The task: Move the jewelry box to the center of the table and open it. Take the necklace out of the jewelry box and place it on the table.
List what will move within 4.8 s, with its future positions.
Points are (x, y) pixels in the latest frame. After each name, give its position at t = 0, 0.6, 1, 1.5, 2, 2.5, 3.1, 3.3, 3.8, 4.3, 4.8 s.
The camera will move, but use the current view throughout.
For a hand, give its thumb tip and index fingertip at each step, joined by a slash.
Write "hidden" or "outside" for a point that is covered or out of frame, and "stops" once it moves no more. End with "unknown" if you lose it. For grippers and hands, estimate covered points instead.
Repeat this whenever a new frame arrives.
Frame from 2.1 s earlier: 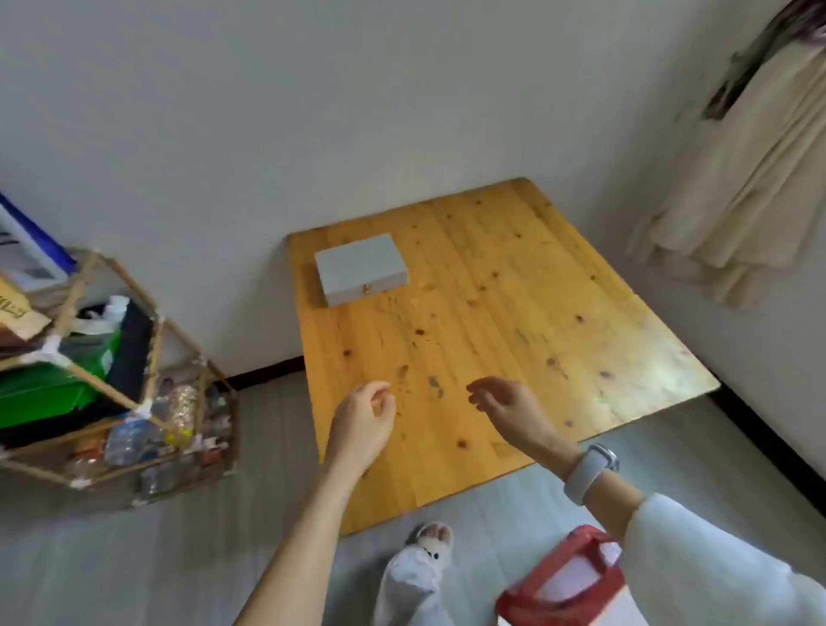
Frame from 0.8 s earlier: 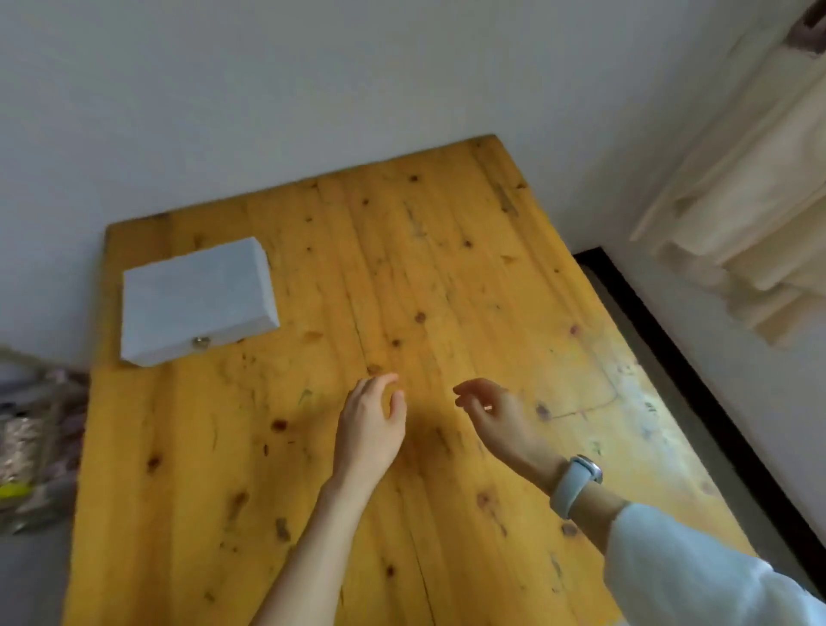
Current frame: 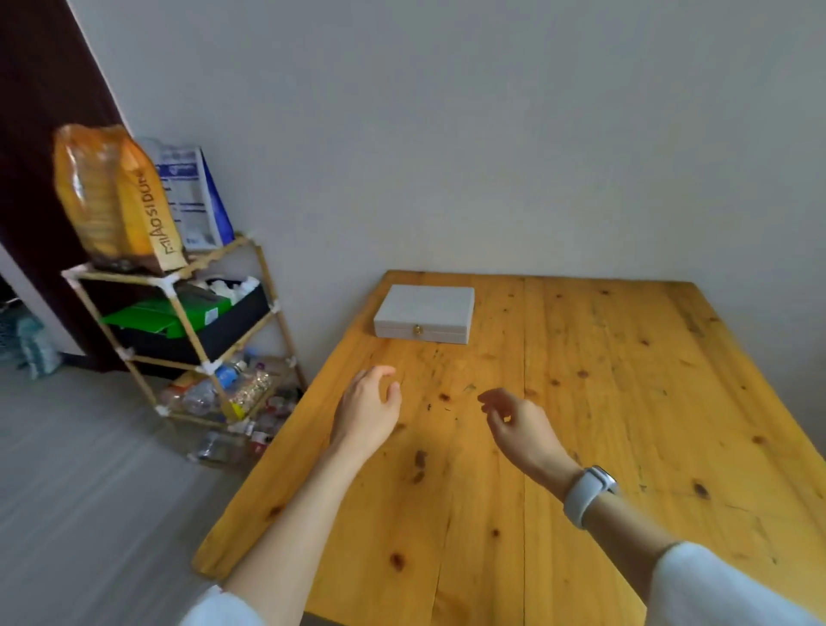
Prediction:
gray jewelry box: (425, 314) (424, 310) (421, 343) (425, 447) (424, 447) (424, 450) (419, 410) stops
left hand: (393, 375)/(393, 363) (393, 321)/(368, 309) (391, 373)/(374, 360) (374, 518)/(353, 489) (383, 535)/(341, 487) (377, 504)/(346, 479) (346, 349)/(340, 327) (349, 346)/(339, 324) (344, 348)/(340, 327) (343, 348)/(334, 327) (339, 353)/(332, 329)
right hand: (490, 401)/(476, 393) (454, 320)/(458, 313) (459, 362)/(462, 341) (482, 492)/(494, 441) (430, 509)/(430, 466) (490, 464)/(497, 435) (463, 331)/(470, 306) (457, 332)/(467, 308) (371, 350)/(378, 349) (368, 338)/(377, 341) (363, 304)/(369, 305)

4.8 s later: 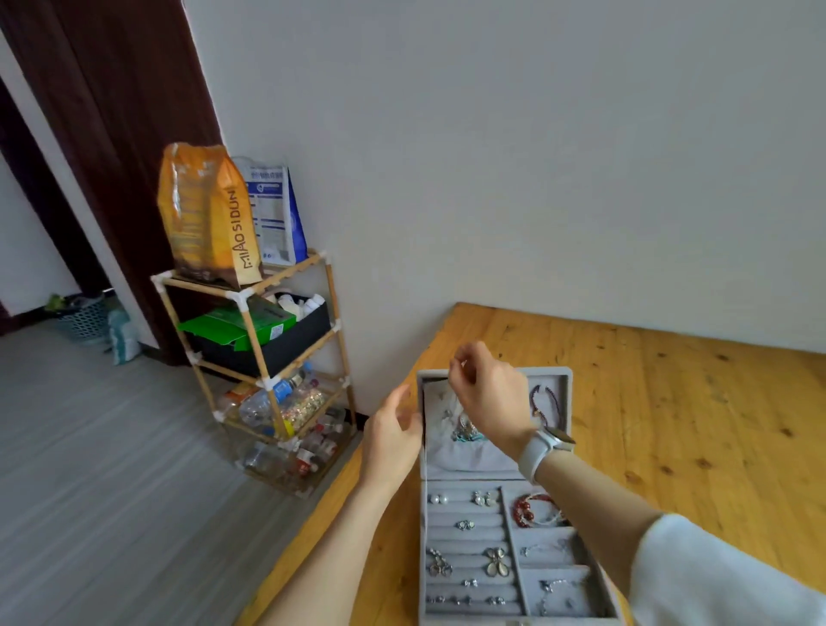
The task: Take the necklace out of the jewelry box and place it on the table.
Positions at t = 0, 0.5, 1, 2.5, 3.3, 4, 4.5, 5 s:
thin silver necklace with small charm: (449, 404) (576, 447) outside outside (676, 578) (680, 571) (686, 555) (686, 555)
left hand: (417, 411)/(411, 380) (572, 432)/(572, 395) outside outside outside outside (590, 544)/(571, 512) (434, 417)/(435, 370)
right hand: (454, 360)/(459, 361) (574, 336)/(582, 349) outside (759, 614)/(755, 620) (704, 511)/(676, 478) (713, 554)/(673, 511) (642, 497)/(608, 481) (468, 399)/(480, 399)

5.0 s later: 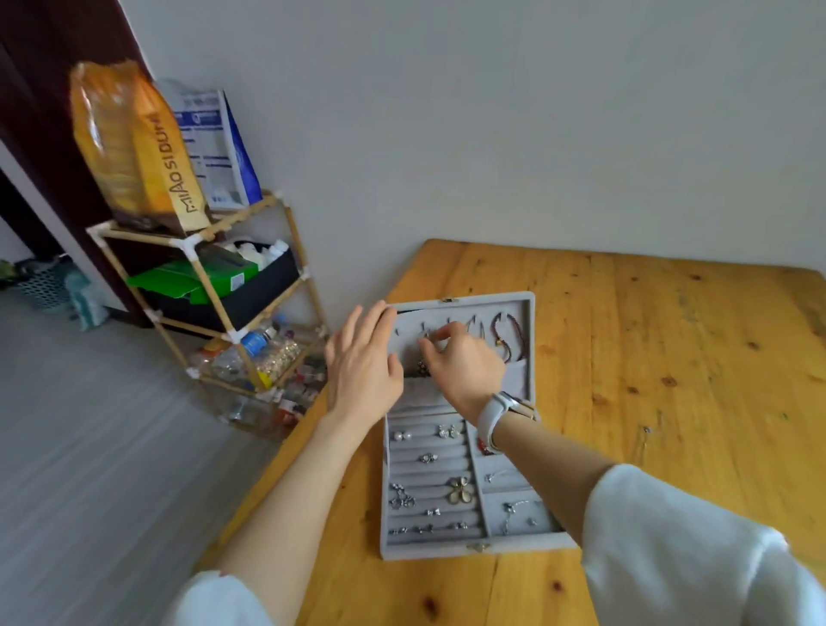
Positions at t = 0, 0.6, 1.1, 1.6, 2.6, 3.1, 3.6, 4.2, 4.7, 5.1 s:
blue feather earrings: (421, 364) (420, 362) (418, 352) (558, 424) (699, 510) (700, 509) (708, 516) (686, 505) stops
thin chain necklace with pale pendant: (447, 339) (447, 339) (447, 339) (447, 339) (447, 339) (447, 339) (447, 339) (447, 339) (448, 335) (483, 329)
left hand: (389, 353)/(389, 304) (392, 360)/(389, 307) (385, 355)/(386, 304) (435, 375)/(423, 325) (721, 574)/(695, 536) (718, 561)/(702, 539) (696, 534)/(691, 510) (403, 338)/(402, 301) stops
right hand: (424, 332)/(439, 332) (437, 325)/(439, 329) (431, 309)/(432, 314) (566, 361)/(564, 371) (681, 447)/(693, 466) (722, 464)/(704, 463) (718, 461)/(694, 446) (471, 335)/(467, 325) (461, 321)/(465, 325) (451, 268)/(454, 275)

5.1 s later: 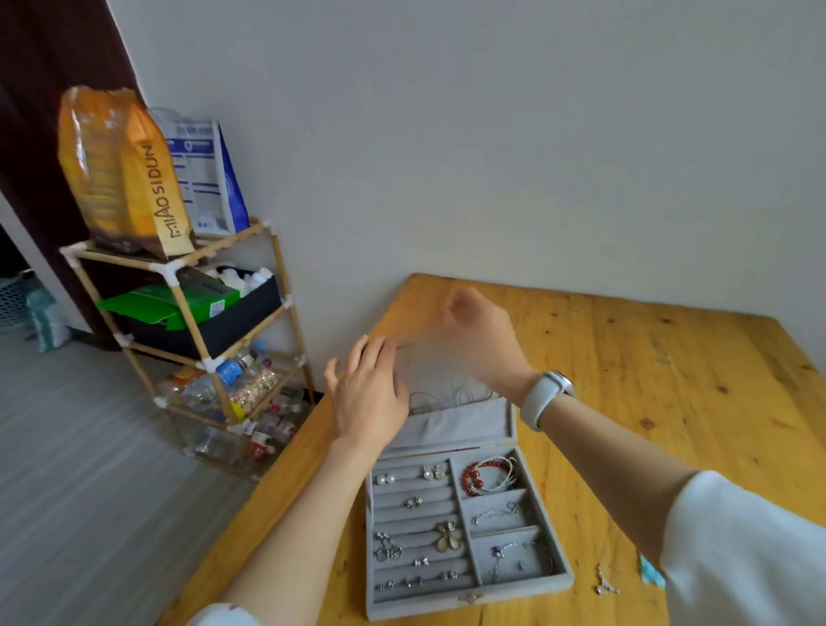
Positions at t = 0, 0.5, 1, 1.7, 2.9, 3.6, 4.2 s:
thin chain necklace with pale pendant: (474, 369) (571, 361) outside (766, 571) (762, 556) stops
brown cord necklace with round pendant: (445, 398) (445, 398) (445, 398) (445, 398) (445, 398) (459, 359) (654, 425)
left hand: (395, 376)/(392, 340) (558, 392)/(565, 374) outside outside (401, 400)/(396, 342) (404, 389)/(393, 333) (616, 476)/(628, 459)
right hand: (442, 307)/(446, 315) (576, 240)/(585, 253) outside (759, 485)/(741, 477) (478, 373)/(474, 364) (469, 294)/(471, 306) (680, 315)/(687, 330)

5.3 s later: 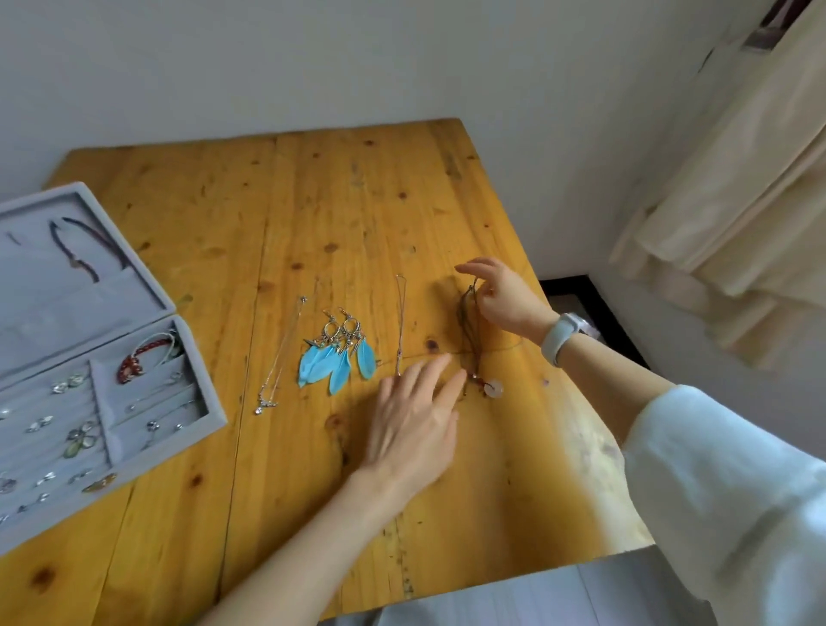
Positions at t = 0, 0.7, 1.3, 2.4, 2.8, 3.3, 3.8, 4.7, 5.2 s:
brown cord necklace with round pendant: (470, 333) (427, 322) (421, 324) (425, 314) stops
dark red beaded necklace: (88, 248) (88, 248) (88, 248) (92, 247) (91, 249) outside (408, 350) (483, 319) (475, 326)
left hand: (453, 414)/(460, 374) (445, 407)/(443, 373) (450, 417)/(444, 382) (1, 286)/outside (12, 307)/outside outside (374, 400)/(393, 412) (488, 413)/(494, 373) (499, 447)/(487, 402)
right hand: (489, 293)/(458, 266) (437, 308)/(421, 279) (431, 304)/(413, 283) (75, 221)/(88, 214) (70, 218)/(96, 219) outside (477, 266)/(467, 247) (490, 256)/(477, 251) (473, 299)/(458, 274)

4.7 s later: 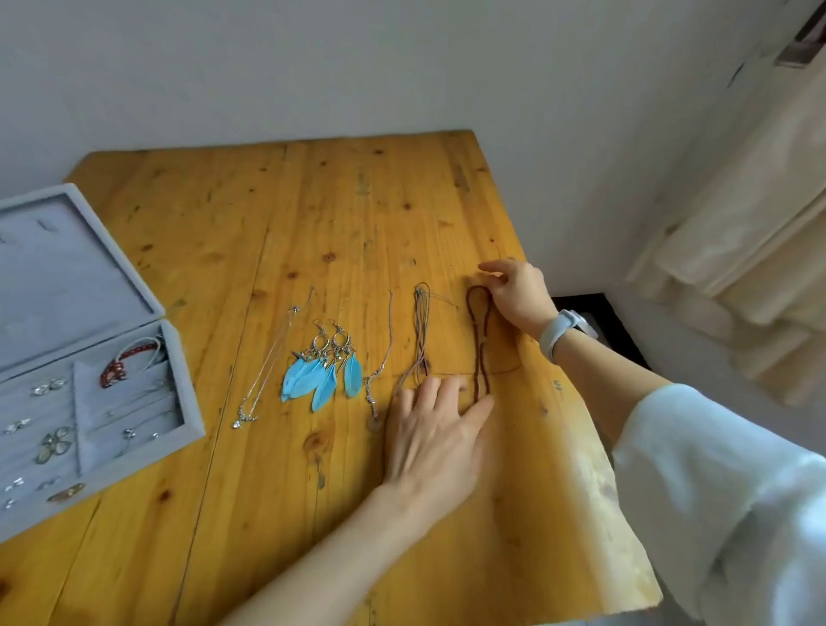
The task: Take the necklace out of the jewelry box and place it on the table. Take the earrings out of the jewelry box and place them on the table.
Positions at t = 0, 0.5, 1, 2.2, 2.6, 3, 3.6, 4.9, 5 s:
dark red beaded necklace: (480, 341) (471, 348) (467, 351) hidden hidden (380, 373) (380, 373) (380, 373) hidden
pearl stud earring: outside outside outside outside outside (1, 544) (82, 532) (102, 523) (102, 523)
pearl stud earring: outside outside outside outside outside (53, 474) (111, 513) (124, 511) (124, 511)
left hand: (478, 443)/(487, 399) (487, 482)/(479, 431) (477, 463)/(476, 415) outside outside outside (68, 543)/(74, 526) outside (10, 396)/(14, 369)
right hand: (491, 274)/(479, 267) (472, 319)/(458, 291) (469, 310)/(457, 300) (3, 403)/outside outside (48, 476)/(20, 480) (101, 524)/(102, 506) (72, 385)/(69, 368) (70, 379)/(61, 358)

